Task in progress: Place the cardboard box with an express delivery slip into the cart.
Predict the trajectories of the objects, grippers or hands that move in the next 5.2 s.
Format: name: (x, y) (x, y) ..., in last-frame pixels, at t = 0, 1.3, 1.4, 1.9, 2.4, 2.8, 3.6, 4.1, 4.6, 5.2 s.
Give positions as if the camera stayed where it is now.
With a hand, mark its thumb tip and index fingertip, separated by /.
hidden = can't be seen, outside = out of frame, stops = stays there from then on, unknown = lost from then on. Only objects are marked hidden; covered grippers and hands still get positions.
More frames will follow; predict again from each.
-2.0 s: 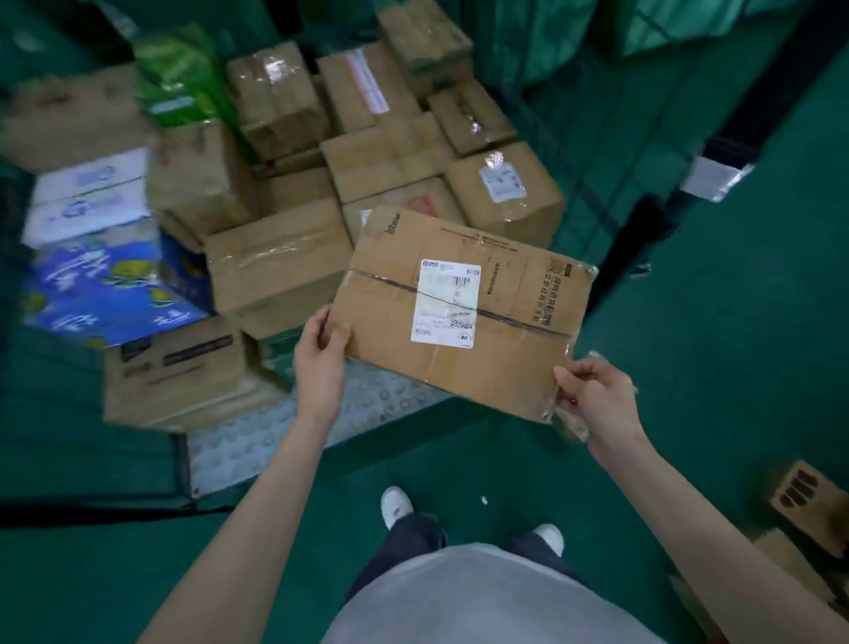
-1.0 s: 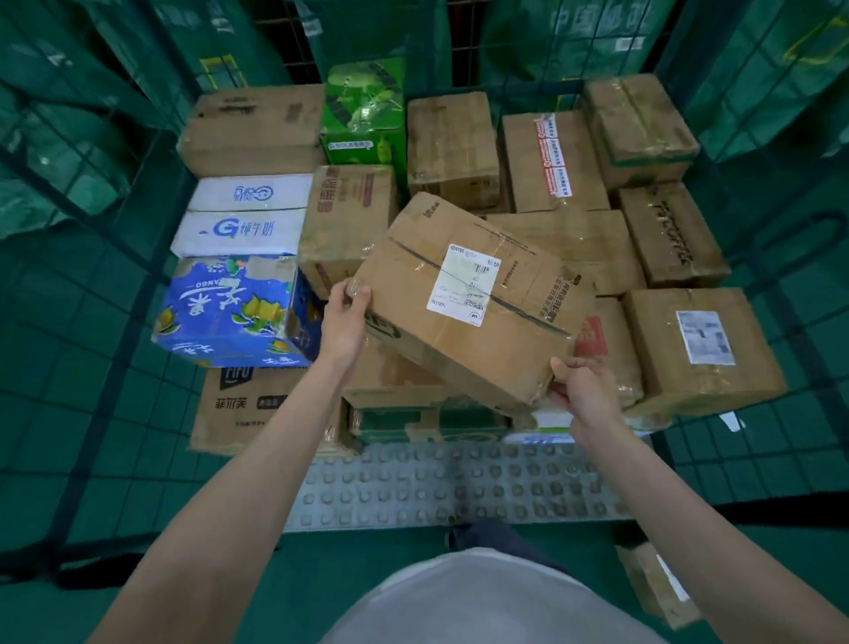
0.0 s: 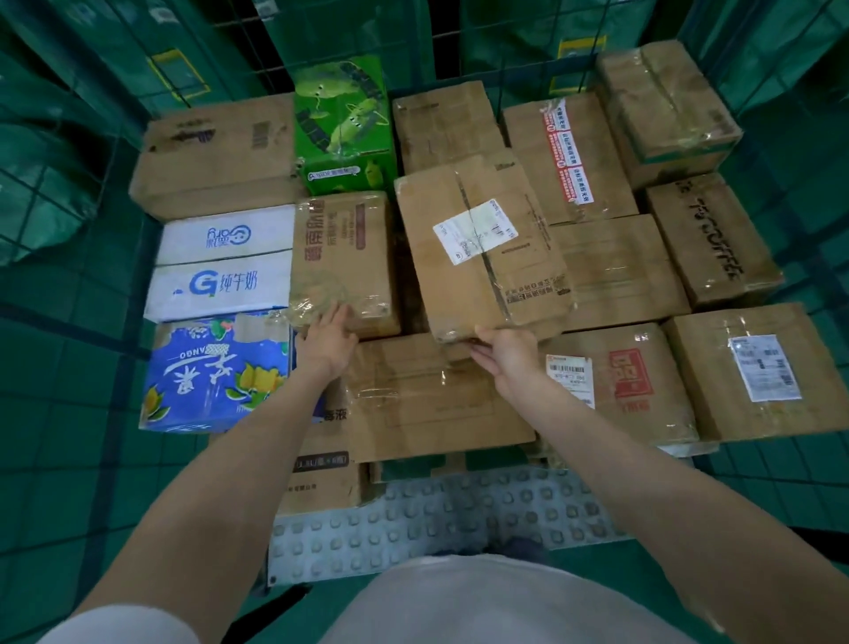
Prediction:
large brown SF cardboard box with shipping label: (483, 248) (505, 236) (521, 225) (388, 188) (172, 242) (158, 259) (149, 246) (155, 249) (155, 249) hidden
left hand: (351, 333)/(345, 302) (444, 276)/(447, 254) (456, 266)/(454, 242) (309, 268)/(298, 251) (84, 330)/(79, 316) (74, 327)/(92, 334) (85, 302)/(117, 312) (105, 349)/(134, 345) (236, 423)/(248, 428) (445, 606)/(457, 613)
right hand: (473, 333)/(483, 324) (562, 282)/(583, 286) (578, 273)/(602, 278) (451, 273)/(473, 268) (216, 309)/(231, 303) (193, 306)/(207, 301) (184, 298)/(185, 280) (212, 317)/(216, 304) (364, 460)/(351, 455) outside

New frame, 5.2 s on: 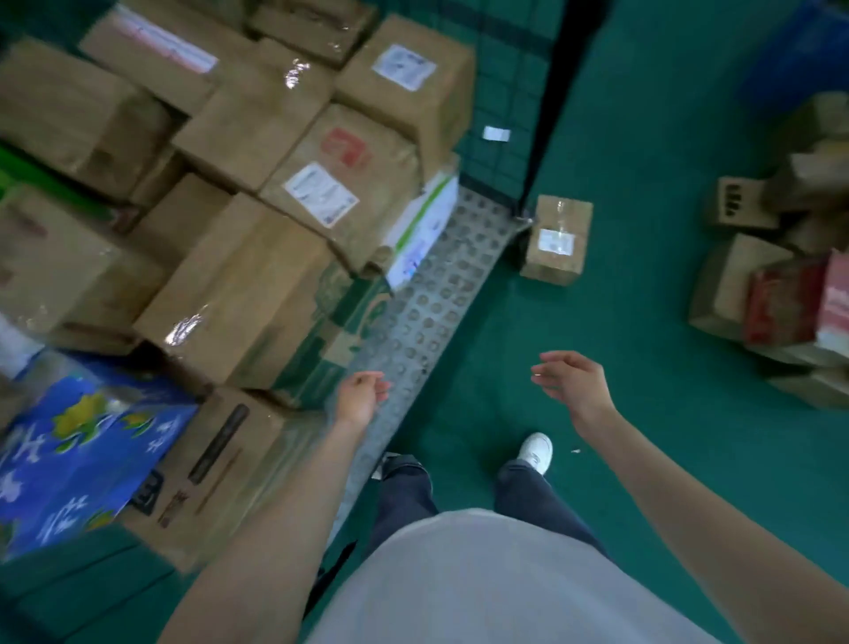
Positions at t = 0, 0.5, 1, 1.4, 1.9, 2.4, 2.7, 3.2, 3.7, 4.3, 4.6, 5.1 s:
small taped cardboard box with shipping label: (558, 239) (558, 239) (558, 239) (558, 239) (558, 239) (571, 235) (607, 225) (714, 146) (709, 122) (532, 165) (388, 242) (218, 322)
left hand: (368, 381)/(383, 379) (627, 331)/(640, 340) (616, 259)/(624, 263) (605, 185)/(607, 188) (557, 235)/(543, 232) (561, 251)/(549, 244) (598, 231)/(575, 220) (691, 154)/(656, 130) (698, 144)/(650, 118) (554, 243)/(511, 218) (414, 335)/(355, 321) (215, 418)/(205, 427)
right hand: (546, 372)/(542, 363) (777, 398)/(777, 387) (781, 298)/(779, 288) (729, 205)/(723, 202) (612, 254)/(623, 242) (584, 271)/(595, 261) (622, 252)/(631, 246) (760, 186)/(775, 161) (789, 159)/(797, 126) (647, 188)/(625, 133) (495, 264)/(466, 204) (313, 331)/(275, 276)

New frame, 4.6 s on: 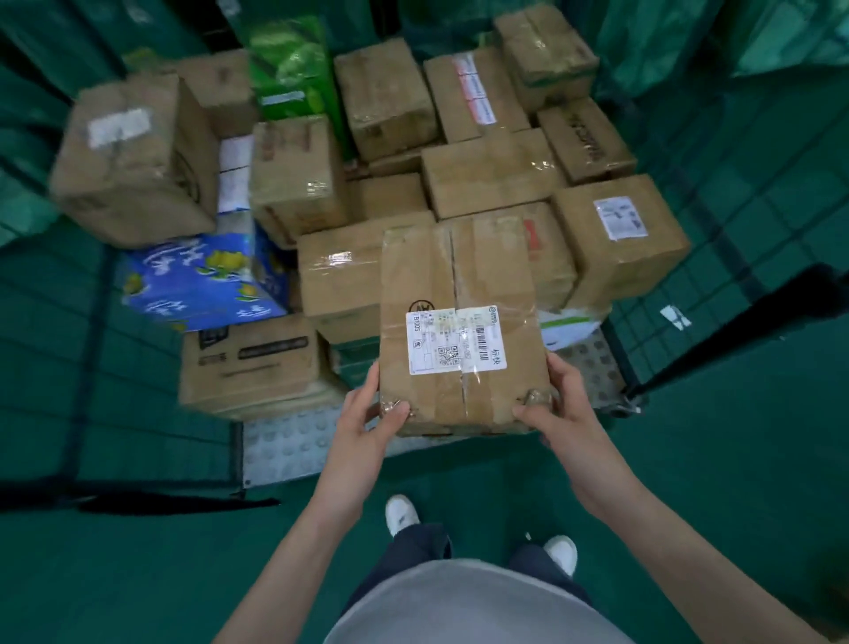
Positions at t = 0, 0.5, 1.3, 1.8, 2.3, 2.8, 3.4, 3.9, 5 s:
small taped cardboard box with shipping label: (460, 324) (299, 276) (319, 248) (319, 250) (254, 289) (241, 320) (184, 330) (187, 336) (170, 339)
left hand: (410, 401)/(383, 355) (260, 335)/(251, 334) (273, 273)/(262, 277) (256, 233)/(256, 234) (179, 308)/(186, 310) (170, 335)/(184, 339) (114, 360)/(121, 366) (142, 362)/(121, 353) (284, 365)/(296, 370)
right hand: (512, 407)/(531, 347) (360, 337)/(371, 284) (396, 254)/(399, 255) (363, 266)/(368, 268) (307, 276)/(336, 281) (293, 314)/(330, 298) (238, 319)/(254, 307) (252, 337)/(270, 312) (384, 418)/(378, 405)

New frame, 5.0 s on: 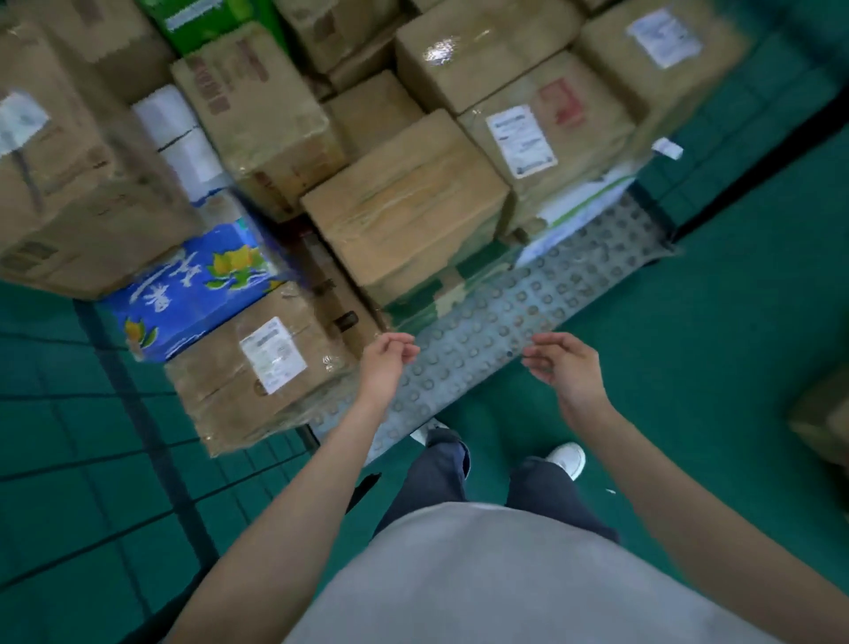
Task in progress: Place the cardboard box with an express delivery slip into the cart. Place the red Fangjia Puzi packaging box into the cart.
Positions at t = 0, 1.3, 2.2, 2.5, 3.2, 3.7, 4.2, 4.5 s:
left hand: (394, 344)/(412, 344) outside outside outside outside outside outside outside
right hand: (541, 357)/(534, 346) outside outside outside outside outside outside outside

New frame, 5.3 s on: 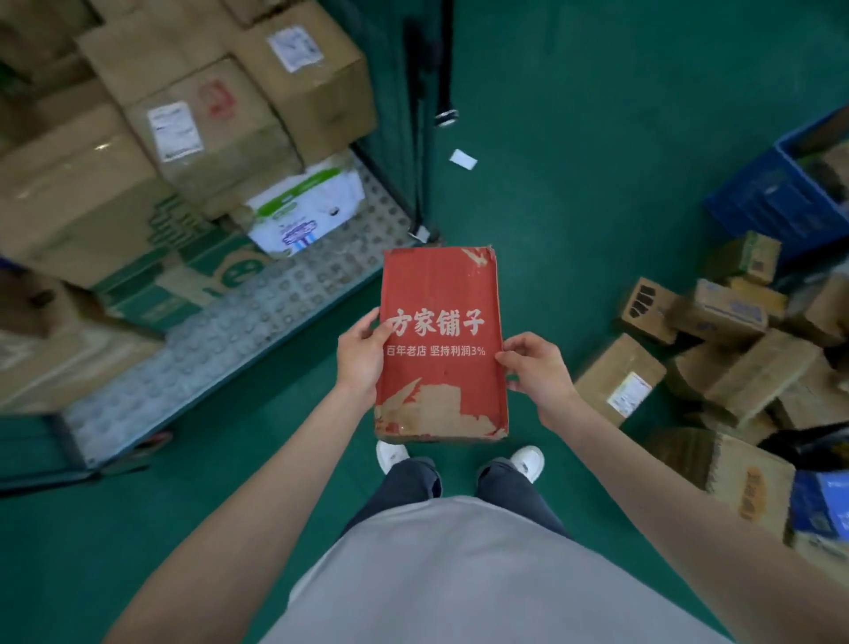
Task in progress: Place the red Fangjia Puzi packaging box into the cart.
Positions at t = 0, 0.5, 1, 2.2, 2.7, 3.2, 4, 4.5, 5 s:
red Fangjia Puzi box: (442, 343) (271, 272) (127, 138) outside outside (8, 47) outside outside outside
left hand: (393, 321)/(384, 308) (187, 269)/(187, 257) (21, 128)/(22, 124) outside outside outside outside outside outside
right hand: (502, 356)/(502, 357) (316, 265)/(311, 263) (158, 96)/(152, 92) outside/(13, 29) outside outside outside outside (105, 92)/(99, 94)

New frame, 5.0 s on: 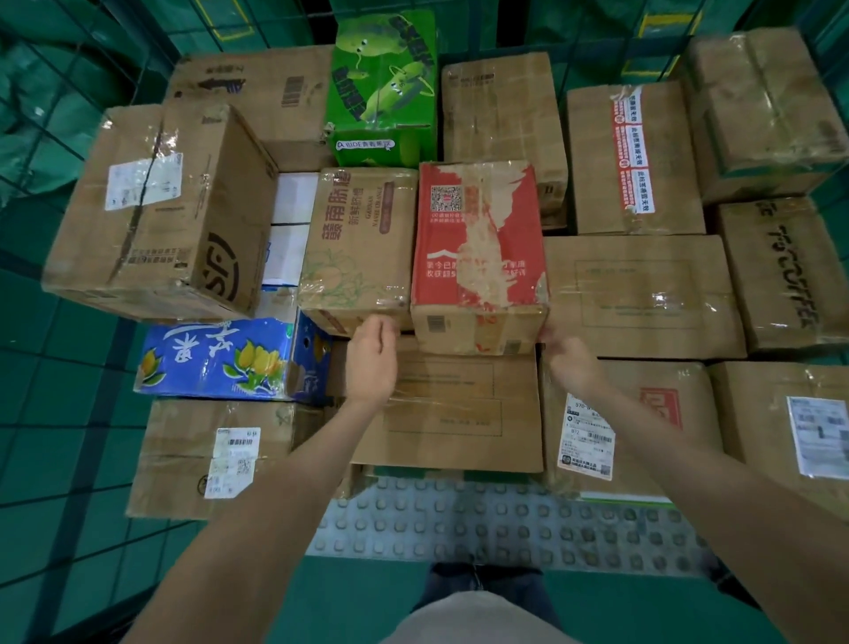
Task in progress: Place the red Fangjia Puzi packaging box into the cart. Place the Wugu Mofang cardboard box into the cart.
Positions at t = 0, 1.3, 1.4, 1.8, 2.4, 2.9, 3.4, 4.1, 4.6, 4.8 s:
red Fangjia Puzi box: (479, 250) (479, 250) (479, 250) (473, 260) (476, 265) (471, 277) (471, 277) hidden hidden hidden
left hand: (384, 322)/(396, 331) (414, 345)/(400, 345) (405, 341)/(396, 336) (422, 304)/(413, 296) (420, 327)/(410, 293) (435, 420)/(456, 420) (490, 547)/(510, 565) outside outside outside
right hand: (544, 354)/(529, 338) (511, 352)/(526, 347) (517, 352)/(529, 336) (514, 318)/(538, 273) (517, 340)/(525, 291) (550, 429)/(537, 414) outside outside outside outside

